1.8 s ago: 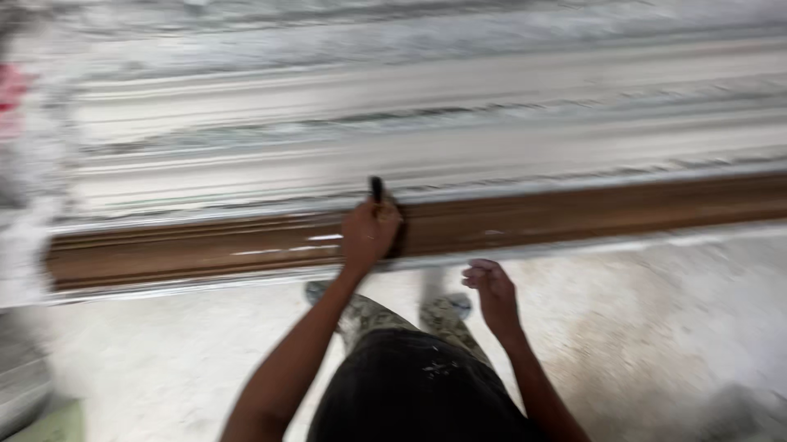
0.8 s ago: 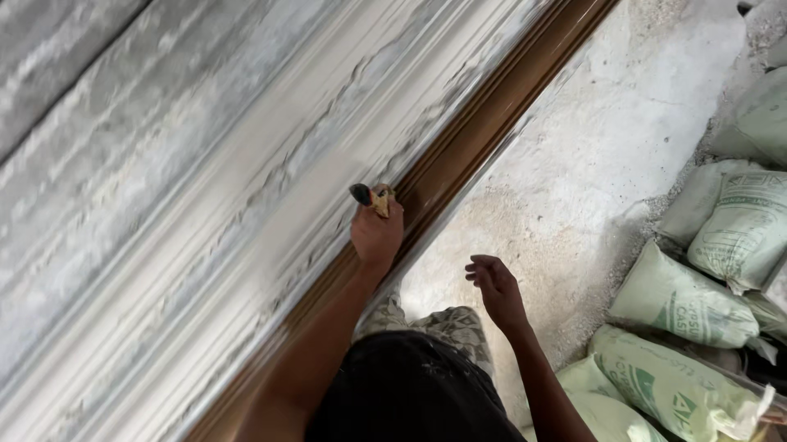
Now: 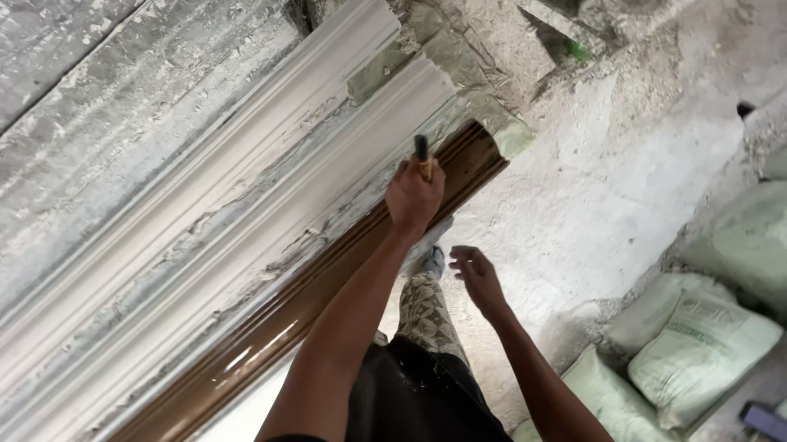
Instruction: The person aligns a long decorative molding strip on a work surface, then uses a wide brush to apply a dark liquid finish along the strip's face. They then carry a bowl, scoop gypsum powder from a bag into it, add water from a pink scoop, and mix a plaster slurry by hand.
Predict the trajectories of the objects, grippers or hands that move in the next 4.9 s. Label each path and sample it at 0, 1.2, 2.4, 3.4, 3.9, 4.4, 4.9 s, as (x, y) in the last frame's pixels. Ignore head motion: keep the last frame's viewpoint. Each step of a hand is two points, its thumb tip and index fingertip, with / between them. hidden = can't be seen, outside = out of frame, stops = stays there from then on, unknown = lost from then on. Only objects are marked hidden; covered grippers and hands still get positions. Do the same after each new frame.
wide yellow paintbrush: (424, 163) (144, 426) outside outside outside outside outside
left hand: (435, 160)/(426, 154) (162, 405)/(131, 406) outside outside outside outside outside
right hand: (461, 256)/(454, 249) (296, 349)/(296, 341) outside outside outside outside outside

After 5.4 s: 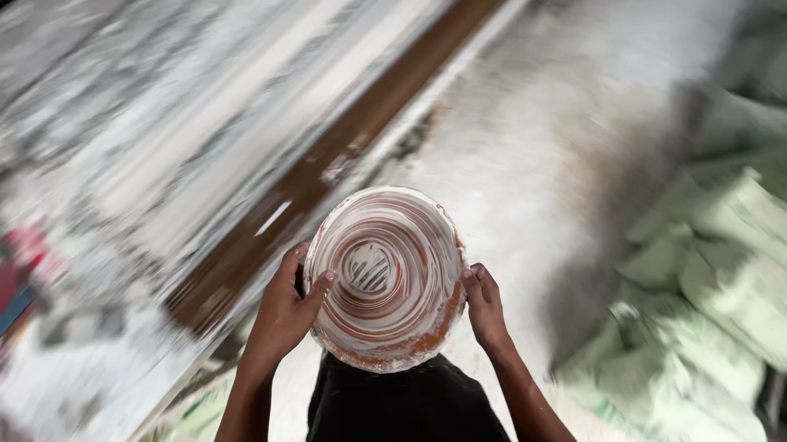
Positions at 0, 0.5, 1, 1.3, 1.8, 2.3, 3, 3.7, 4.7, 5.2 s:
plaster-coated orange bucket: (386, 279) (597, 163) (733, 39) outside outside outside outside outside outside outside
left hand: (334, 270)/(316, 239) (549, 138)/(545, 119) (703, 12)/(692, 5) outside outside outside outside outside outside outside
right hand: (468, 270)/(464, 285) (634, 225)/(616, 238) (745, 116)/(723, 124) outside outside outside outside outside outside outside

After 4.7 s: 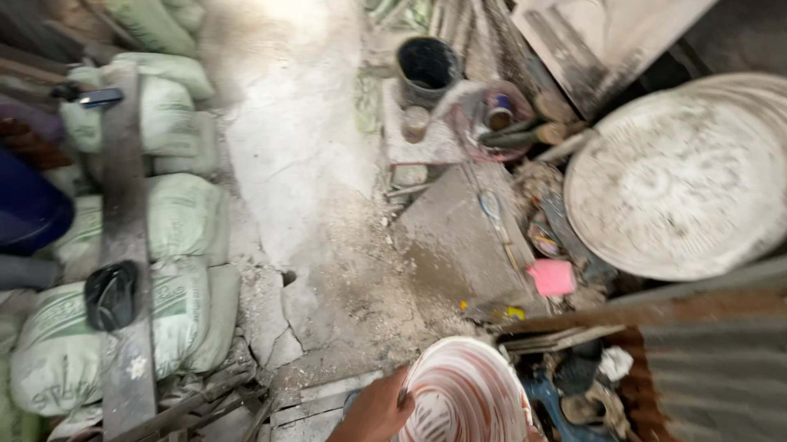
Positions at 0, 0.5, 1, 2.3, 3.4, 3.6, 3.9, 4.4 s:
plaster-coated orange bucket: (465, 395) (399, 397) (377, 310) hidden (399, 311) stops
pink water scoop: (552, 277) (552, 277) (552, 277) hidden (479, 357) stops
left hand: (408, 397)/(404, 374) (347, 388)/(345, 373) (372, 324)/(356, 316) (494, 278)/(506, 274) (462, 364)/(455, 363) stops
right hand: (518, 404)/(509, 406) (456, 392)/(452, 400) (449, 375)/(450, 374) (493, 407)/(494, 400) (494, 362)/(496, 359) stops

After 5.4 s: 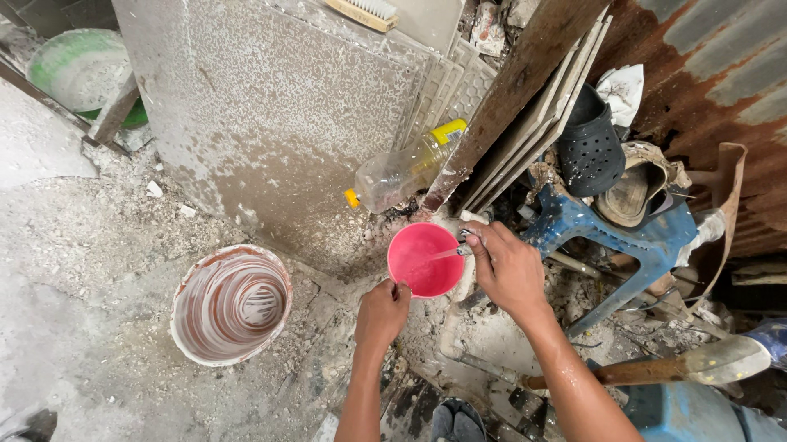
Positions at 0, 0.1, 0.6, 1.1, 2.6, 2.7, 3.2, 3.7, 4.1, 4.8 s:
chrome tap handle: (470, 237) (470, 237) (479, 232) stops
right hand: (471, 237)/(467, 229) (474, 235)/(470, 230) (491, 232)/(479, 220) (497, 232)/(483, 220) (501, 231)/(483, 219) stops

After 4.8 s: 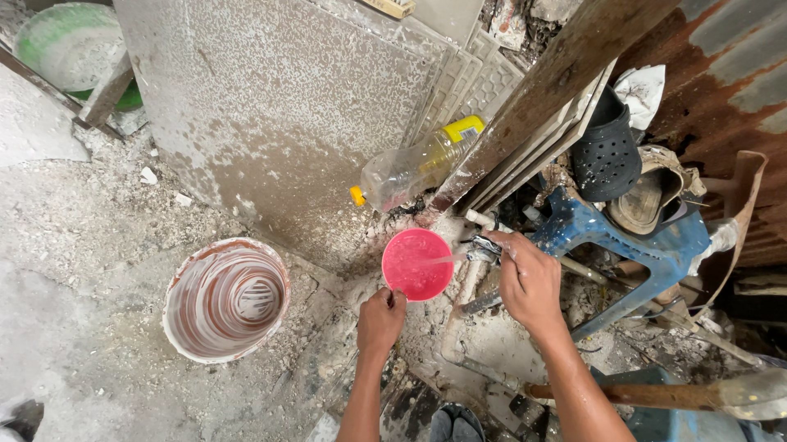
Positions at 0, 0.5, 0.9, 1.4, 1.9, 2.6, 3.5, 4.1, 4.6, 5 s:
pink water scoop: (418, 264) (417, 264) (417, 265) (420, 264) (419, 264) (419, 264) (418, 266) (417, 265) (417, 262) (378, 263)
left hand: (399, 291)/(396, 304) (399, 292)/(398, 305) (399, 291)/(397, 303) (401, 291)/(399, 307) (400, 290)/(396, 306) (399, 290)/(395, 307) (399, 292)/(394, 308) (398, 291)/(393, 308) (397, 288)/(392, 304) (359, 295)/(354, 309)
right hand: (509, 251)/(491, 236) (509, 252)/(489, 236) (509, 252)/(490, 236) (509, 248)/(491, 233) (505, 247)/(488, 233) (506, 247)/(487, 232) (508, 246)/(491, 234) (506, 256)/(489, 260) (518, 262)/(500, 268) (525, 265)/(511, 272)

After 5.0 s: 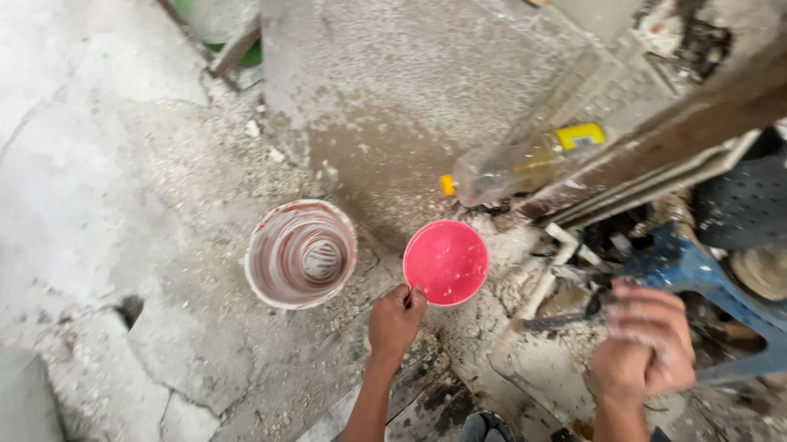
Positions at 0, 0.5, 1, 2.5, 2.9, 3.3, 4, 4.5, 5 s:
plaster-coated orange bucket: (301, 254) (301, 254) (301, 254) (301, 254) (301, 254) (301, 254) (301, 254) (292, 269) (264, 281)
pink water scoop: (445, 263) (328, 264) (254, 299) (263, 254) outside outside hidden hidden hidden
left hand: (419, 290)/(411, 302) (322, 301)/(321, 316) (263, 333)/(261, 349) (282, 303)/(276, 291) (360, 123)/(376, 86) outside (260, 295)/(258, 301) (295, 300)/(304, 306) (278, 309)/(277, 310)
right hand: (624, 314)/(604, 317) (386, 287)/(382, 288) (346, 282)/(342, 279) (433, 265)/(426, 258) (546, 324)/(527, 296) (548, 374)/(523, 350) (355, 260)/(352, 254) (321, 235)/(345, 228) (258, 236)/(279, 223)

